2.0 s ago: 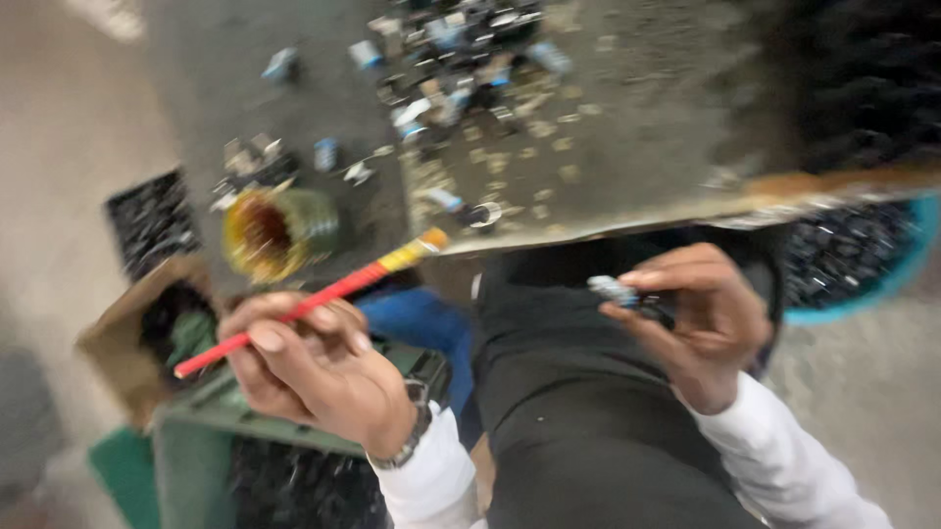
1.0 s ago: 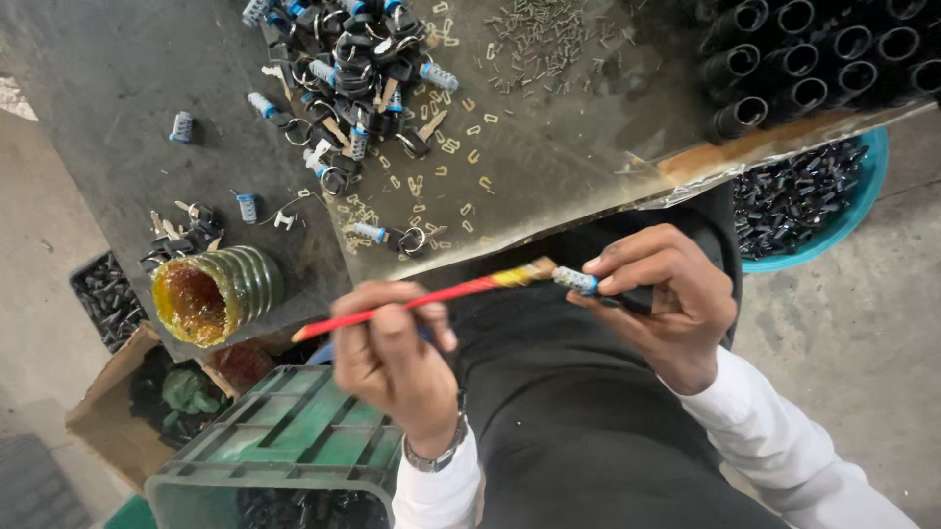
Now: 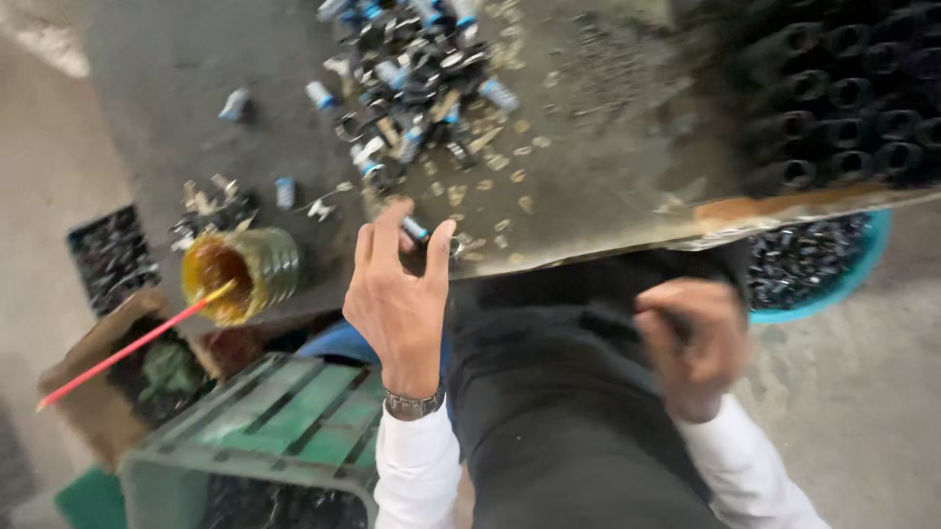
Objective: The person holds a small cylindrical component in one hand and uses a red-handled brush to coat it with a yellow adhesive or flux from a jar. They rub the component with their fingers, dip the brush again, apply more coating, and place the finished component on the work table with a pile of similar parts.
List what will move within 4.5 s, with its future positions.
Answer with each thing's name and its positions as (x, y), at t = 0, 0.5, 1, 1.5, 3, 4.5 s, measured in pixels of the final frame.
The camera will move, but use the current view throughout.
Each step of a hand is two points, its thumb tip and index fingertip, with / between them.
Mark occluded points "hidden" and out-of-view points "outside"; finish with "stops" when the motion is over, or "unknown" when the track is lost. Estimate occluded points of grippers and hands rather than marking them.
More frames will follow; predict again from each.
grey-blue lock cylinder with key: (416, 231) (593, 306) (635, 306) (621, 299) (671, 268) (606, 288)
left hand: (443, 224)/(404, 204) (545, 269)/(529, 248) (544, 266)/(545, 238) (538, 284)/(536, 277) (572, 300)/(572, 291) (593, 291)/(590, 283)
right hand: (644, 303)/(665, 291) (584, 316)/(568, 308) (658, 306)/(619, 319) (631, 305)/(626, 294) (694, 283)/(650, 272) (608, 308)/(605, 292)

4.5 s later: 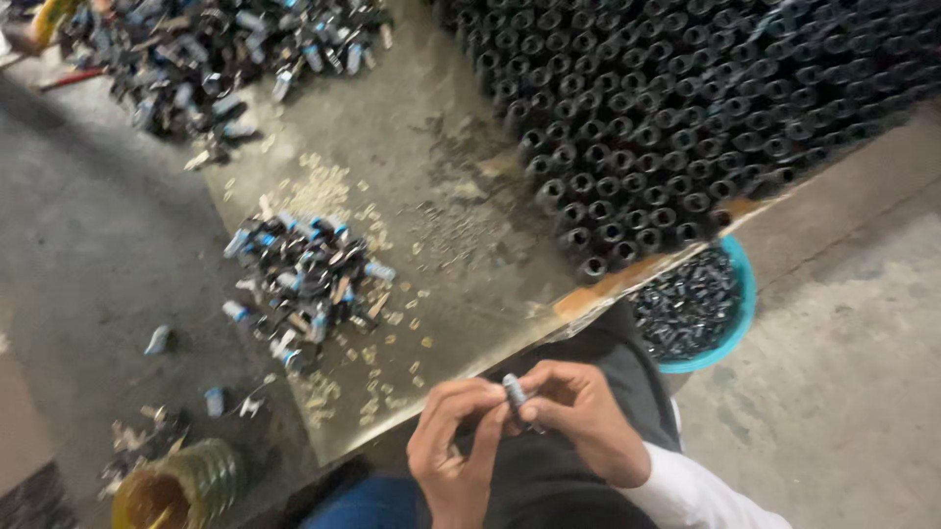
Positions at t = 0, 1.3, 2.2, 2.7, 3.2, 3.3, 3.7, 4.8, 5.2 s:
red-handled brush: (159, 519) (159, 519) (159, 519) outside outside (325, 493) (377, 467) (402, 431) (359, 453)
grey-blue lock cylinder with key: (515, 392) (517, 401) (509, 457) (500, 439) (487, 437) (495, 432) (515, 423) (520, 405) (542, 392)
left hand: (500, 400)/(493, 394) (508, 407)/(498, 399) (481, 465)/(490, 448) outside outside (291, 524)/(318, 499) (350, 476)/(366, 470) (371, 440)/(381, 435) (299, 485)/(324, 468)
right hand: (523, 409)/(518, 395) (531, 420)/(536, 399) (527, 442)/(526, 438) (505, 424)/(498, 412) (499, 439)/(504, 417) (509, 439)/(520, 416) (523, 432)/(541, 415) (525, 414)/(543, 397) (557, 396)/(572, 383)

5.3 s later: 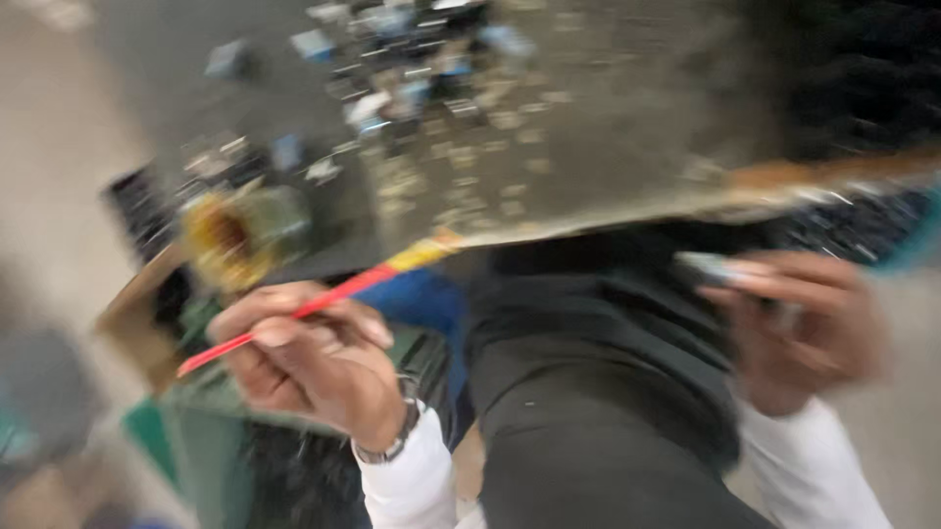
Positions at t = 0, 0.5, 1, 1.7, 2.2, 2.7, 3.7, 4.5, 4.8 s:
red-handled brush: (319, 303) (151, 334) (151, 334) (151, 334) (151, 334) (151, 334) (151, 334) (151, 334) (108, 334)
grey-blue lock cylinder with key: (368, 118) (368, 118) (368, 120) (684, 308) (716, 273) (668, 251) (642, 278) (615, 275) (600, 276)
left hand: (252, 339)/(284, 307) (118, 371)/(117, 355) (394, 144)/(363, 119) (585, 226)/(577, 198) (605, 228)/(585, 158) (573, 253)/(573, 243) (631, 283)/(628, 270) (294, 305)/(281, 295) (142, 329)/(134, 319)
right hand: (722, 283)/(753, 279) (821, 229)/(856, 208) (751, 259)/(763, 260) (662, 318)/(656, 275) (724, 280)/(684, 277) (679, 271)/(671, 250) (634, 301)/(647, 281) (627, 293)/(606, 278) (613, 290)/(599, 275)

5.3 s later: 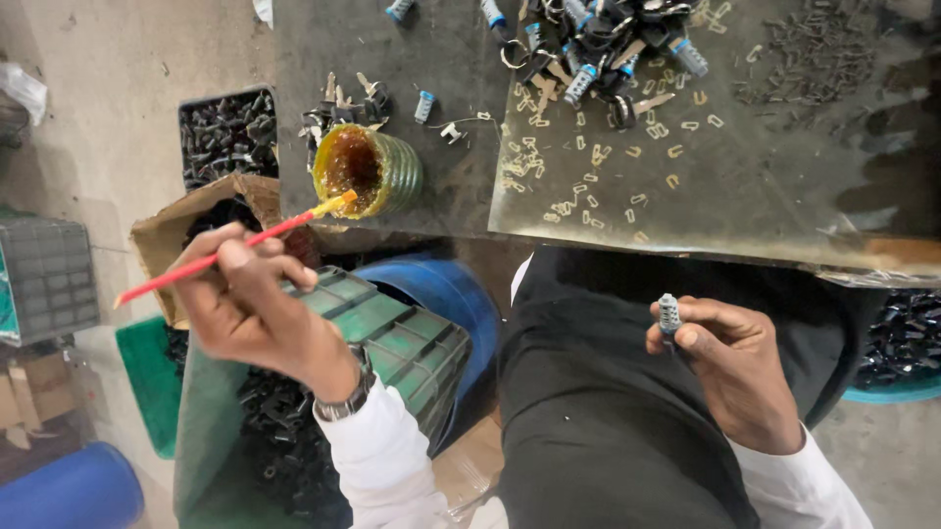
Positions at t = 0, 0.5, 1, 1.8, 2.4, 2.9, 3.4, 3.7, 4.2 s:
red-handled brush: (235, 248) (560, 266) (593, 261) (252, 196) (248, 187) stops
grey-blue lock cylinder with key: (669, 316) (670, 305) (687, 310) hidden hidden hidden hidden hidden hidden
grey-blue lock cylinder with key: (581, 82) (581, 82) (581, 82) (581, 82) (585, 73) (700, 278) (708, 324) (721, 331) (781, 320)
left hand: (232, 239)/(242, 232) (505, 258)/(518, 252) (557, 253)/(567, 249) (248, 229)/(230, 226) (597, 70)/(590, 38) (711, 282)/(721, 250) (724, 331)/(742, 300) (740, 339)/(767, 309) (780, 192)/(804, 127)
right hand: (681, 332)/(663, 311) (690, 327)/(670, 310) (705, 330)/(690, 314) (922, 343)/(917, 336) (898, 346)/(932, 339) (700, 310)/(753, 250) (751, 346)/(779, 331) (728, 358)/(752, 324) (769, 335)/(754, 316)

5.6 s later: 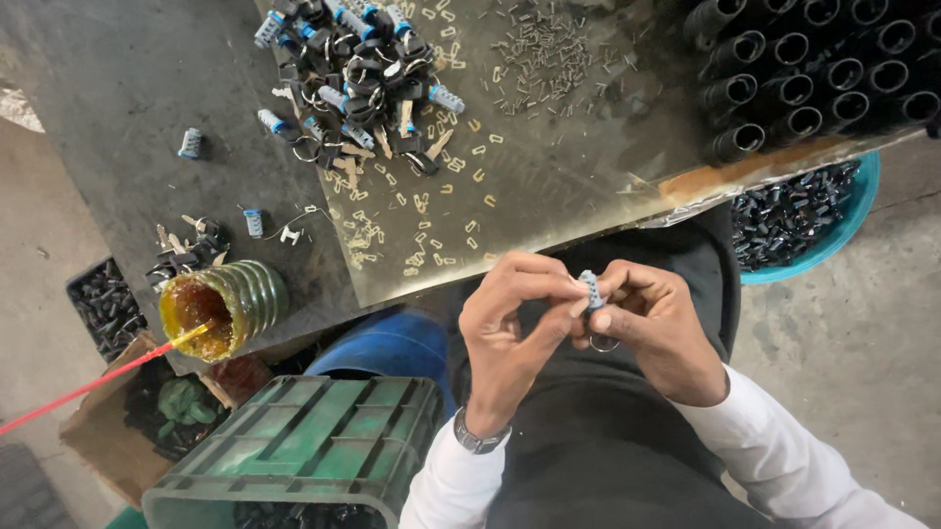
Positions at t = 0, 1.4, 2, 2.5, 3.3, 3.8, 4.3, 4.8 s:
red-handled brush: (103, 379) (103, 379) (33, 402) (66, 403) (91, 423) (207, 457) (163, 448) (182, 430)
grey-blue lock cylinder with key: (590, 291) (574, 322) (559, 309) (561, 304) (555, 302) (551, 299) stops
left hand: (574, 302)/(572, 287) (331, 375)/(341, 353) (19, 398)/(40, 385) (38, 393)/(62, 391) (38, 434)/(86, 418) (171, 465)/(188, 451) (128, 459)/(148, 448) (146, 444)/(170, 430)
right hand: (598, 318)/(598, 305) (574, 346)/(572, 324) (564, 336)/(552, 314) (569, 328)/(558, 308) (562, 324)/(553, 307) (556, 321)/(543, 304) stops

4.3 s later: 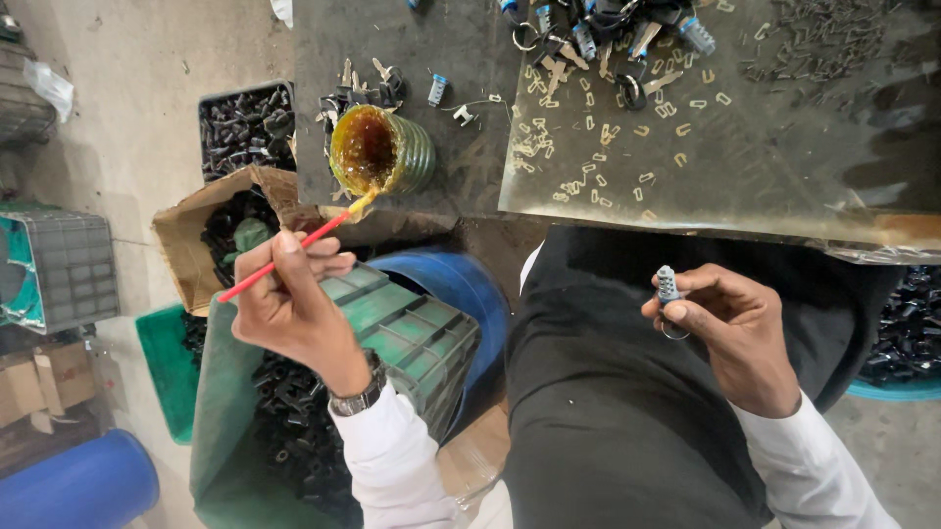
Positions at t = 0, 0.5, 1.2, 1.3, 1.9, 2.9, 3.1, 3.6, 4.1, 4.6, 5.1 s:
red-handled brush: (300, 244) (325, 235) (446, 247) (529, 259) (577, 270) (410, 235) (268, 216) (323, 218) stops
grey-blue lock cylinder with key: (666, 287) (667, 283) (661, 289) (667, 292) (695, 288) (725, 293) (828, 300) hidden hidden hidden hidden
grey-blue lock cylinder with key: (640, 46) (640, 46) (640, 46) (640, 46) (640, 46) (640, 46) (640, 46) (640, 46) (640, 46) (640, 54) (819, 284)
left hand: (279, 236)/(293, 236) (304, 229)/(320, 229) (401, 240)/(421, 247) (486, 240)/(502, 248) (555, 267)/(553, 259) (356, 257)/(374, 245) (263, 234)/(255, 230) (461, 152)/(454, 136) (605, 89)/(610, 51) (635, 69)/(621, 51) (771, 214)/(777, 196)
right hand: (670, 306)/(664, 285) (671, 305)/(667, 284) (669, 311)/(669, 297) (676, 315)/(677, 301) (700, 314)/(698, 300) (736, 317)/(726, 299) (827, 321)/(825, 311) outside (935, 309)/outside (724, 321)/(750, 305) (820, 282)/(755, 246)

